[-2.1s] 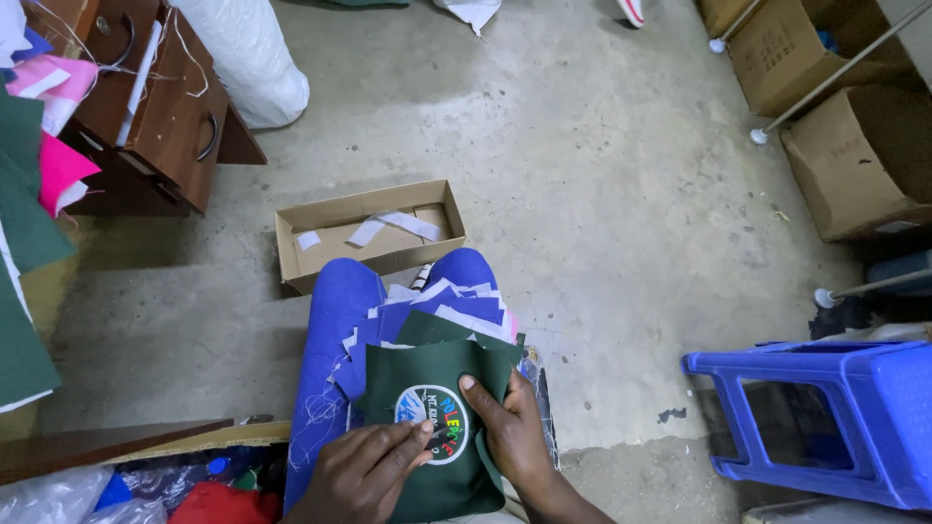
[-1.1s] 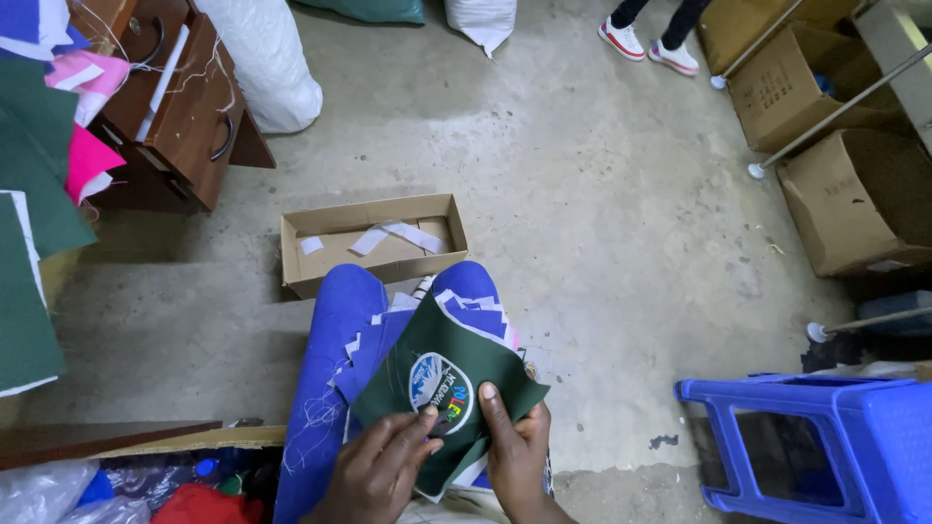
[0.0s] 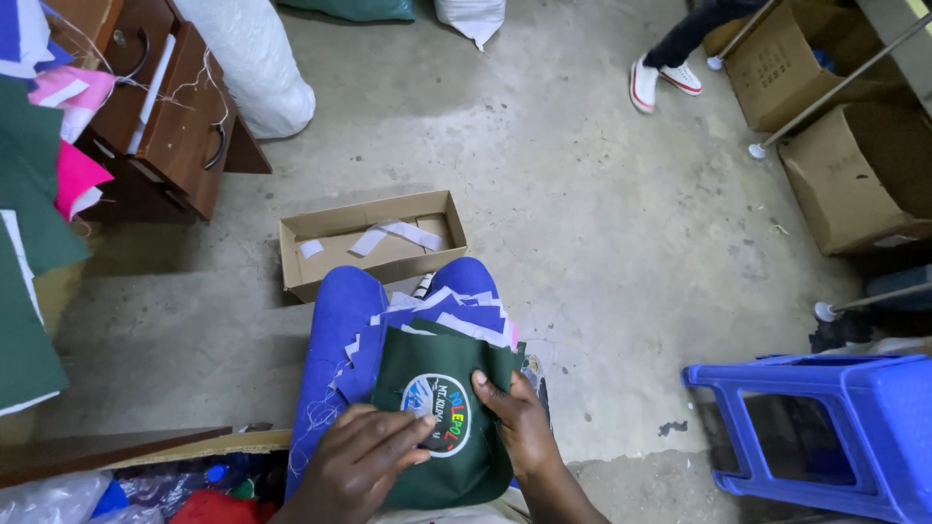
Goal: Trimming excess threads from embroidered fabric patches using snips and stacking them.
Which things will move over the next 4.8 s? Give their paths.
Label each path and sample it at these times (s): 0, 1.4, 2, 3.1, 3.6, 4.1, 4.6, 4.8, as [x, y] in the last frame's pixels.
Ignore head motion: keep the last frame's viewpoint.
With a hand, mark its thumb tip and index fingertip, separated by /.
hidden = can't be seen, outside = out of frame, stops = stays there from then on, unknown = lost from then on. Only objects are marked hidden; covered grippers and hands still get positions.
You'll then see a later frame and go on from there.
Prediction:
green fabric patch with round embroidered logo: [440, 412] [438, 415] [440, 422] stops
purple-handled thread snips: [434, 435] [419, 410] [420, 421] stops
left hand: [421, 458]/[428, 419] [421, 441]/[424, 401] [425, 440]/[425, 407] [415, 437]/[419, 410] stops
right hand: [479, 378]/[461, 366] [475, 387]/[462, 367] [467, 404]/[457, 367] [470, 405]/[469, 364] [473, 404]/[469, 370] [471, 404]/[472, 365] [457, 423]/[463, 369] [457, 427]/[463, 372]

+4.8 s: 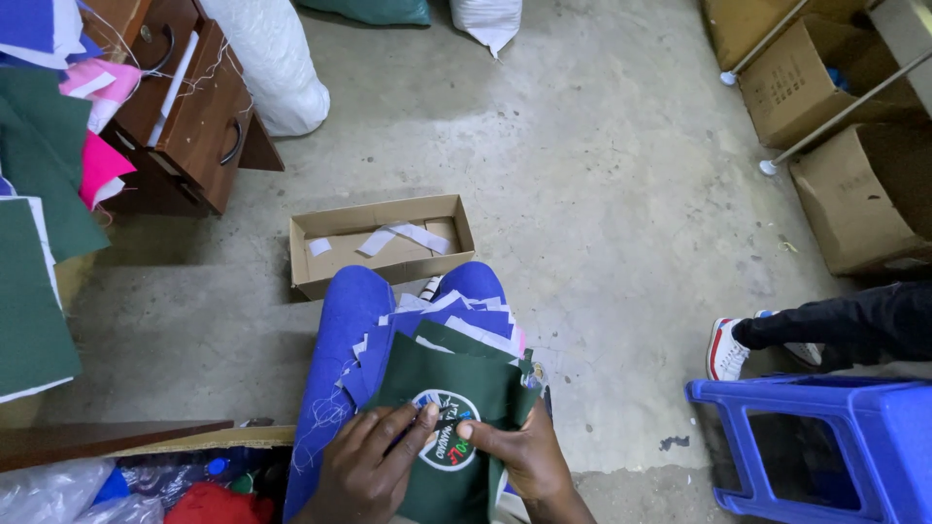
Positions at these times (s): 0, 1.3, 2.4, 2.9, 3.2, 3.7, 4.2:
purple-handled thread snips: [427, 425] [430, 428] [425, 429] [431, 421] [431, 421] [404, 415] [420, 413]
left hand: [420, 441]/[431, 409] [423, 447]/[430, 412] [424, 439]/[427, 407] [426, 437]/[427, 404] [428, 435]/[429, 399] [399, 414]/[420, 402] [419, 431]/[417, 399]

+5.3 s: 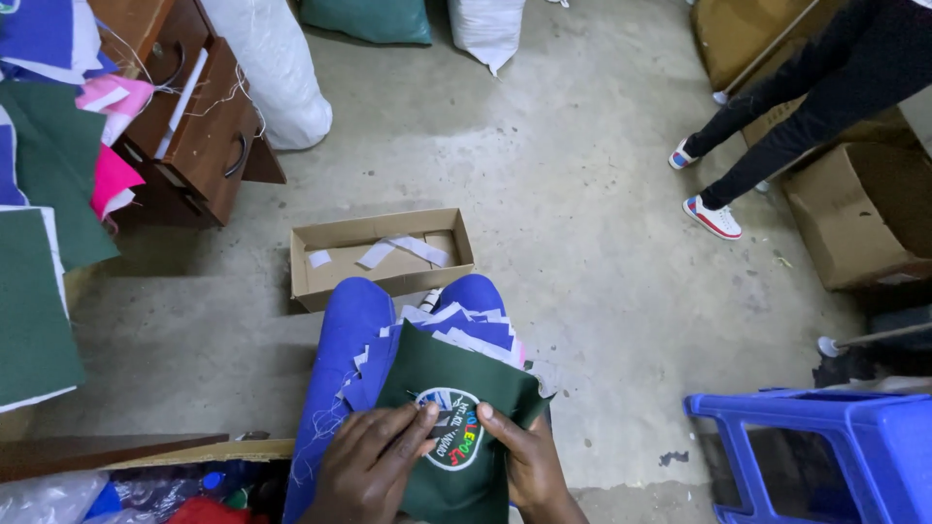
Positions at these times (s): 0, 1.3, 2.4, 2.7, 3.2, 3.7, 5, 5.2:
green fabric patch with round embroidered logo: [451, 425] [449, 450] [441, 462] [440, 459] [450, 452] stops
purple-handled thread snips: [431, 429] [409, 431] [397, 423] [399, 419] [416, 442] stops
left hand: [425, 446]/[431, 407] [405, 447]/[425, 414] [404, 441]/[422, 420] [402, 439]/[424, 421] [414, 462]/[426, 428] stops
right hand: [486, 413]/[483, 375] [473, 421]/[465, 390] [454, 439]/[452, 408] [457, 435]/[455, 409] [469, 423]/[464, 386] stops

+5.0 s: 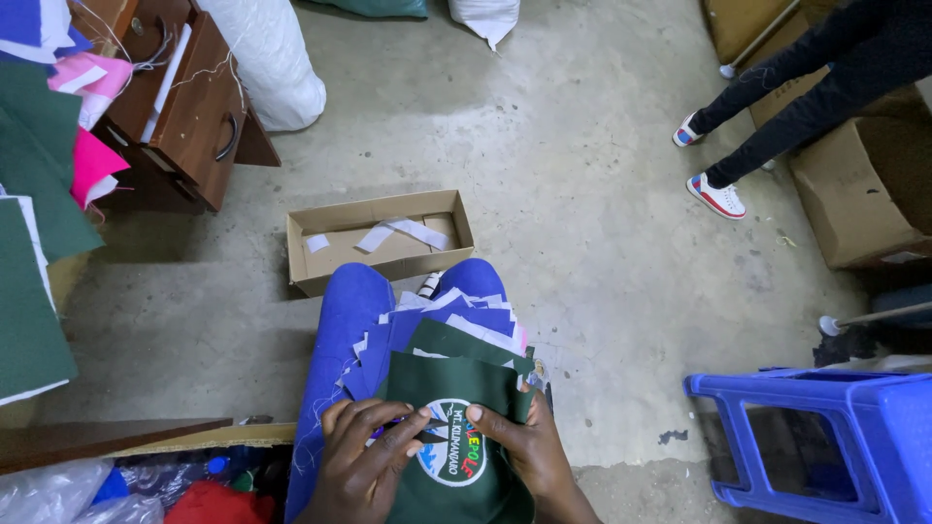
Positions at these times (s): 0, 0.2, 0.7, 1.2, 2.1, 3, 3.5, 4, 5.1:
green fabric patch with round embroidered logo: [454, 438] [454, 437] [450, 435] [446, 437] [448, 436] [446, 433] [436, 424] [438, 404] [442, 368]
purple-handled thread snips: [417, 432] [416, 430] [416, 429] [413, 427] [417, 428] [410, 421] [398, 407] hidden [344, 385]
left hand: [417, 447]/[426, 416] [418, 446]/[427, 415] [421, 443]/[426, 415] [421, 436]/[423, 417] [417, 438]/[419, 409] [420, 432]/[423, 409] [393, 416]/[399, 401] [391, 407]/[384, 373] [381, 373]/[396, 364]
right hand: [472, 413]/[470, 377] [473, 413]/[470, 375] [471, 413]/[473, 371] [467, 415]/[461, 388] [469, 414]/[464, 383] [466, 412]/[461, 392] [490, 389]/[468, 373] [498, 372]/[469, 367] [474, 396]/[457, 363]

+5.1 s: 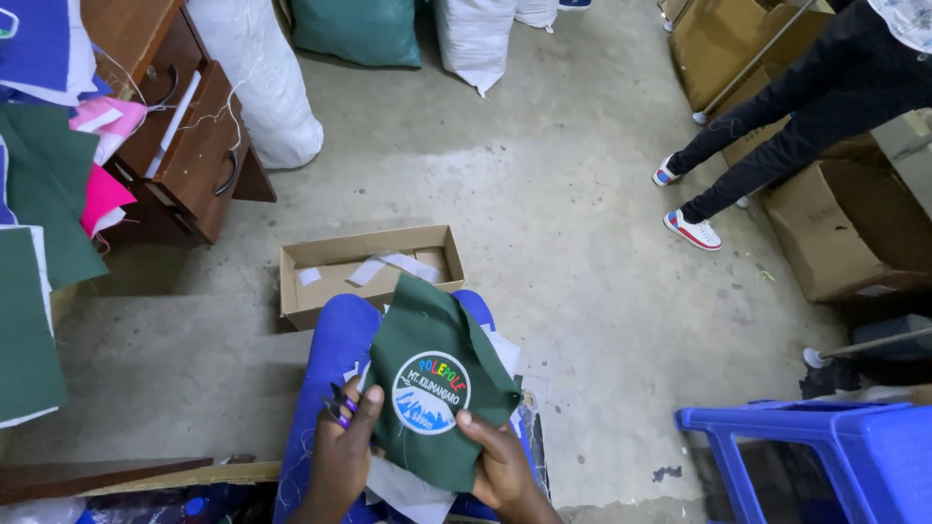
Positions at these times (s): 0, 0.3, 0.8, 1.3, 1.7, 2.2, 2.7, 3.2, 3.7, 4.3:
green fabric patch with round embroidered logo: [434, 389] [449, 372] [448, 379] [449, 379] [450, 379] [455, 386] [455, 390] [460, 387] stops
purple-handled thread snips: [339, 406] [366, 413] [412, 423] [427, 442] [435, 439] [413, 422] [415, 422] [408, 432] [415, 434] [416, 433]
left hand: [375, 393]/[389, 386] [381, 446]/[394, 424] [428, 450]/[410, 389] [434, 456]/[425, 419] [437, 458]/[437, 423] [416, 444]/[410, 406] [408, 444]/[409, 410] [405, 456]/[405, 418] stops
right hand: [465, 415]/[449, 385] [477, 404]/[458, 386] [469, 418]/[464, 387] [474, 419]/[471, 388] [475, 419]/[468, 390] [489, 412]/[461, 387] [491, 414]/[466, 387] [498, 410]/[469, 385] [501, 422]/[483, 390] [498, 430]/[487, 396]

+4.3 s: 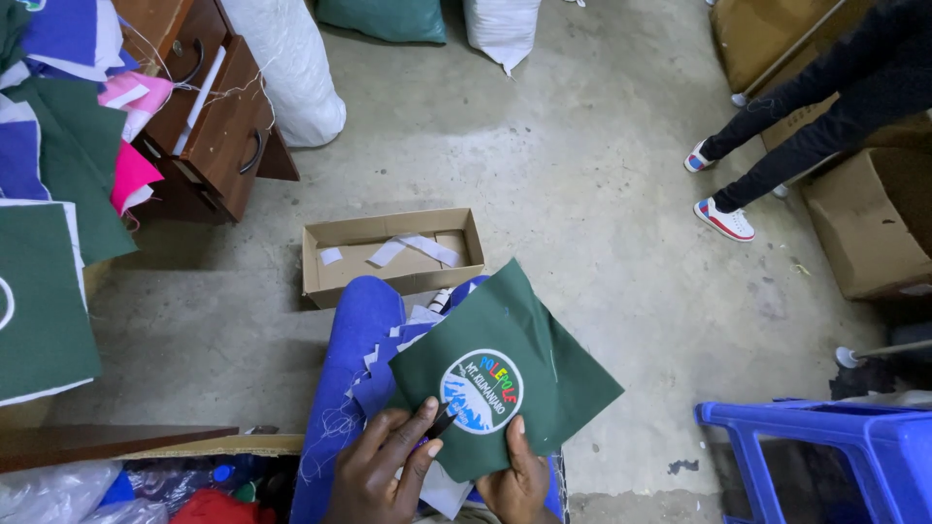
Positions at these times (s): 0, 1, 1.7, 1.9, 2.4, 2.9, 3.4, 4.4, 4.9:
green fabric patch with round embroidered logo: [486, 384] [477, 385] [477, 387] [474, 392] stops
purple-handled thread snips: [437, 425] [431, 417] [433, 419] [425, 415] [426, 415] [417, 413] [416, 421] [432, 426] [421, 428]
left hand: [431, 449]/[433, 409] [422, 441]/[424, 407] [419, 440]/[429, 404] [414, 437]/[421, 398] [408, 433]/[422, 401] [409, 434]/[410, 395] [402, 439]/[415, 403] [404, 450]/[425, 416] [415, 449]/[418, 410]
right hand: [519, 426]/[509, 390] [515, 409]/[482, 382] [516, 411]/[487, 383] [518, 414]/[488, 387] [516, 406]/[485, 383] [517, 415]/[487, 388] [519, 404]/[481, 391] [520, 408]/[492, 385] [512, 418]/[498, 382]

